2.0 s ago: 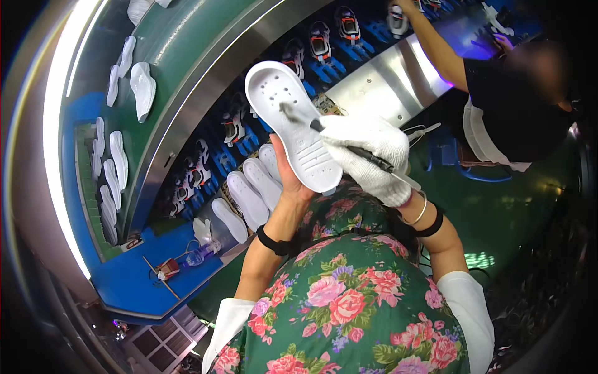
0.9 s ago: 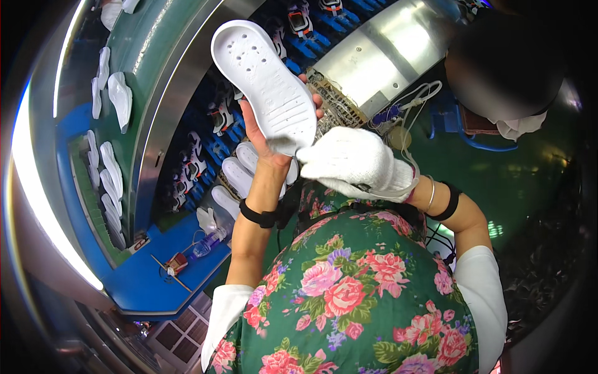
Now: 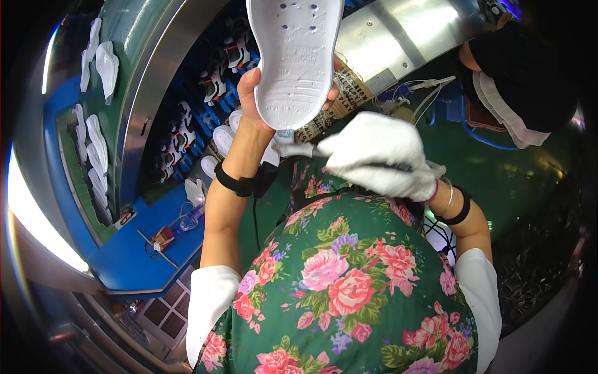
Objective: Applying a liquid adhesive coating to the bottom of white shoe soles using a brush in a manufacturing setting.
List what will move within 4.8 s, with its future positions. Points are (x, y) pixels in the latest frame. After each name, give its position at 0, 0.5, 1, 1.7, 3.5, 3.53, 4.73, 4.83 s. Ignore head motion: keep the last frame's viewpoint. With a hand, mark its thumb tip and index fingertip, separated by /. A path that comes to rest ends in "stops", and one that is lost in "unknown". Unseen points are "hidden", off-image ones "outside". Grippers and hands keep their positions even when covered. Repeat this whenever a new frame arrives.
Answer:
black-handled glue brush: (338, 155) (348, 152) (393, 72) (385, 101) (418, 79) (418, 77) (396, 83) (395, 83)
white shoe sole: (295, 54) (306, 43) (324, 70) (224, 41) hidden hidden hidden hidden
left hand: (242, 69)/(319, 38) (251, 53)/(327, 34) (285, 71)/(339, 62) (183, 61)/(245, 18) unknown
right hand: (342, 173)/(337, 165) (340, 160)/(336, 157) (371, 59)/(359, 41) (397, 103)/(389, 85) (417, 80)/(415, 72) (417, 79)/(415, 72) (396, 84)/(395, 77) (399, 84)/(397, 77)

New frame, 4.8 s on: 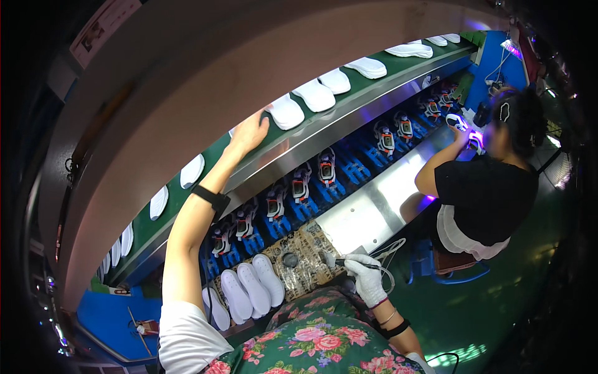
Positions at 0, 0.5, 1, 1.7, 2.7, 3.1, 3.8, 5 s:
black-handled glue brush: (346, 263) (346, 259) (367, 257) (345, 249) (323, 241) (324, 244) (288, 238) (289, 285)
white shoe sole: (235, 132) (273, 116) (350, 71) (245, 184) (311, 258) (313, 260) (282, 249) (264, 236)
left hand: (267, 122)/(268, 111) (288, 134)/(278, 125) (367, 88)/(359, 78) (244, 196)/(256, 171) (276, 253)/(309, 232) (278, 253)/(312, 233) (247, 241)/(281, 222) (233, 229)/(276, 224)
right hand: (348, 263)/(348, 259) (348, 260)/(348, 255) (366, 258)/(367, 252) (345, 248)/(342, 242) (322, 248)/(314, 235) (322, 254)/(315, 245) (287, 254)/(279, 243) (285, 288)/(277, 282)

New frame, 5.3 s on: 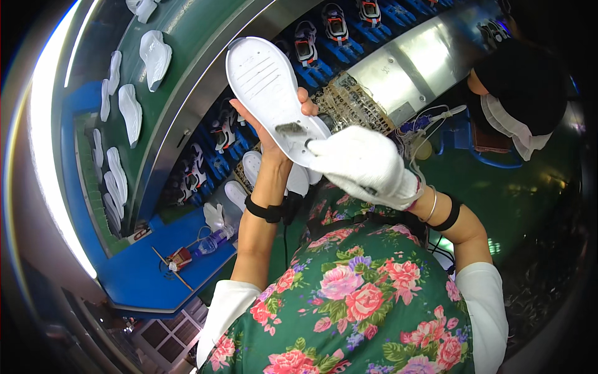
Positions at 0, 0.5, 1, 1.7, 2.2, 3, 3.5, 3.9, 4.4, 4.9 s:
black-handled glue brush: (330, 160) (351, 175) (352, 156) (371, 133) (375, 117) (348, 117) (350, 119) (350, 114) (352, 151) (362, 136)
white shoe sole: (275, 101) (297, 96) (317, 105) (313, 124) (319, 111) (321, 114) (295, 94) (283, 82) (292, 74) (309, 74)
left hand: (225, 107)/(283, 77) (244, 83)/(316, 65) (281, 77)/(342, 92) (292, 117)/(311, 106) (291, 115)/(335, 101) (300, 121)/(336, 106) (270, 107)/(316, 77) (253, 98)/(309, 64) (252, 85)/(316, 61) (266, 83)/(331, 61)
right hand: (330, 170)/(319, 164) (348, 183)/(337, 177) (349, 172)/(341, 167) (362, 137)/(360, 127) (371, 129)/(372, 113) (351, 135)/(340, 118) (347, 132)/(340, 119) (347, 131)/(338, 118) (349, 157)/(343, 148) (363, 148)/(360, 142)

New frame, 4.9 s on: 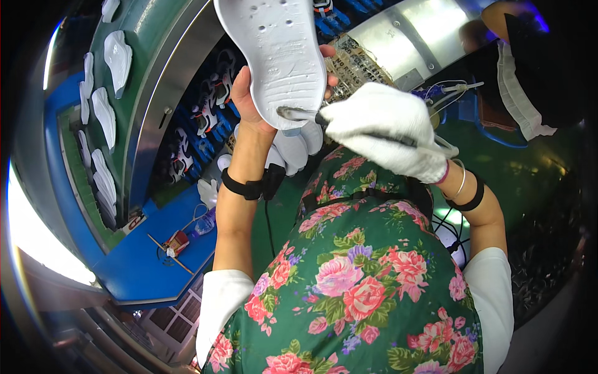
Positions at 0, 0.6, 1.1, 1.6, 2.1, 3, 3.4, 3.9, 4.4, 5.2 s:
black-handled glue brush: (344, 126) (350, 157) (363, 91) (387, 76) (397, 83) (451, 68) (409, 37) (374, 33) (363, 50) (364, 109)
white shoe sole: (278, 51) (314, 50) (313, 64) (162, 44) hidden hidden hidden hidden hidden hidden
white shoe sole: hidden hidden hidden hidden hidden outside (325, 53) (337, 72) (330, 73) (301, 50)
left hand: (226, 70)/(306, 32) (268, 53)/(331, 39) (272, 68)/(323, 53) (117, 97)/(163, 17) outside outside (332, 89)/(339, 60) (277, 71)/(326, 39) (272, 73)/(320, 43) (249, 63)/(327, 38)
right hand: (345, 141)/(340, 135) (354, 159)/(344, 155) (364, 94)/(355, 80) (391, 84)/(384, 70) (394, 86)/(388, 76) (448, 69)/(443, 60) (417, 50)/(404, 27) (372, 47)/(360, 21) (367, 71)/(354, 50) (358, 117)/(347, 103)

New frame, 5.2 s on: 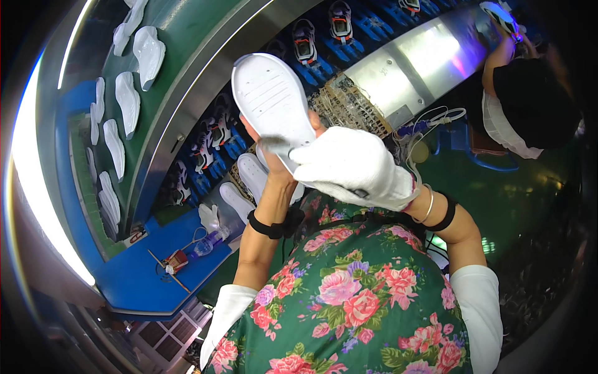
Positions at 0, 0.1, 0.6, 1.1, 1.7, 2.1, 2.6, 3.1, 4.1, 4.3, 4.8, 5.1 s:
black-handled glue brush: (318, 168) (327, 161) (333, 170) (343, 183) (348, 182) (374, 124) (377, 122) (356, 119) (363, 130) (374, 111) (372, 141) (377, 142)
white shoe sole: (278, 114) (275, 116) (274, 106) (285, 104) (319, 113) (332, 123) (330, 107) (337, 112) (312, 77) (310, 71) (315, 70) (324, 66)
left hand: (239, 121)/(302, 99) (234, 121)/(299, 99) (224, 116)/(281, 81) (229, 98)/(300, 81) (277, 82)/(340, 98) (319, 116)/(341, 110) (290, 123)/(339, 101) (309, 121)/(349, 106) (273, 90)/(331, 63) (271, 84)/(334, 56) (271, 81)/(332, 60) (274, 75)/(337, 57)
right hand: (314, 174)/(304, 165) (322, 173)/(312, 162) (332, 178)/(319, 171) (339, 192)/(331, 185) (347, 189)/(339, 184) (368, 132)/(363, 121) (373, 130)/(370, 117) (357, 126)/(344, 113) (362, 141)/(354, 129) (373, 131)/(366, 117) (372, 148)/(370, 141) (378, 148)/(374, 142)

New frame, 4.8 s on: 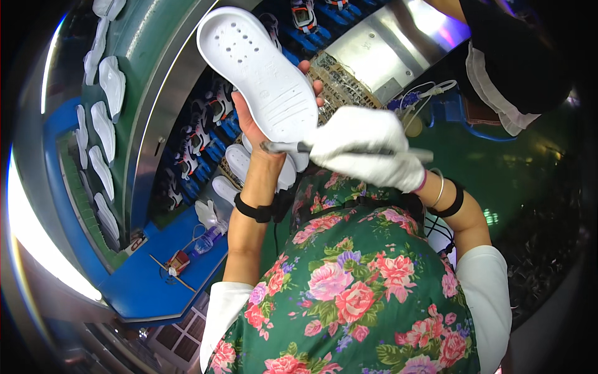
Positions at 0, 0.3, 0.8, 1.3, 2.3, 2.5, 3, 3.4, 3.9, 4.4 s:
black-handled glue brush: (327, 149) (332, 150) (345, 122) (345, 126) (369, 57) (356, 151) (389, 108) (404, 80) (413, 62) (340, 15)
white shoe sole: (263, 77) (270, 72) (297, 71) (308, 65) (327, 79) (316, 62) (301, 51) (291, 53) (277, 51) (333, 64)
left hand: (222, 95)/(286, 58) (223, 89)/(290, 55) (247, 69)/(310, 55) (265, 57)/(320, 49) (292, 69)/(341, 64) (274, 59)/(327, 48) (266, 48)/(316, 33) (260, 49)/(308, 29) (244, 47)/(297, 22) (306, 37)/(336, 20)
right hand: (328, 156)/(324, 150) (334, 156)/(329, 150) (350, 134)/(347, 126) (345, 142)/(342, 136) (372, 63)/(364, 50) (362, 152)/(356, 145) (406, 103)/(400, 92) (423, 79)/(415, 69) (433, 60)/(421, 50) (380, 19)/(370, 3)

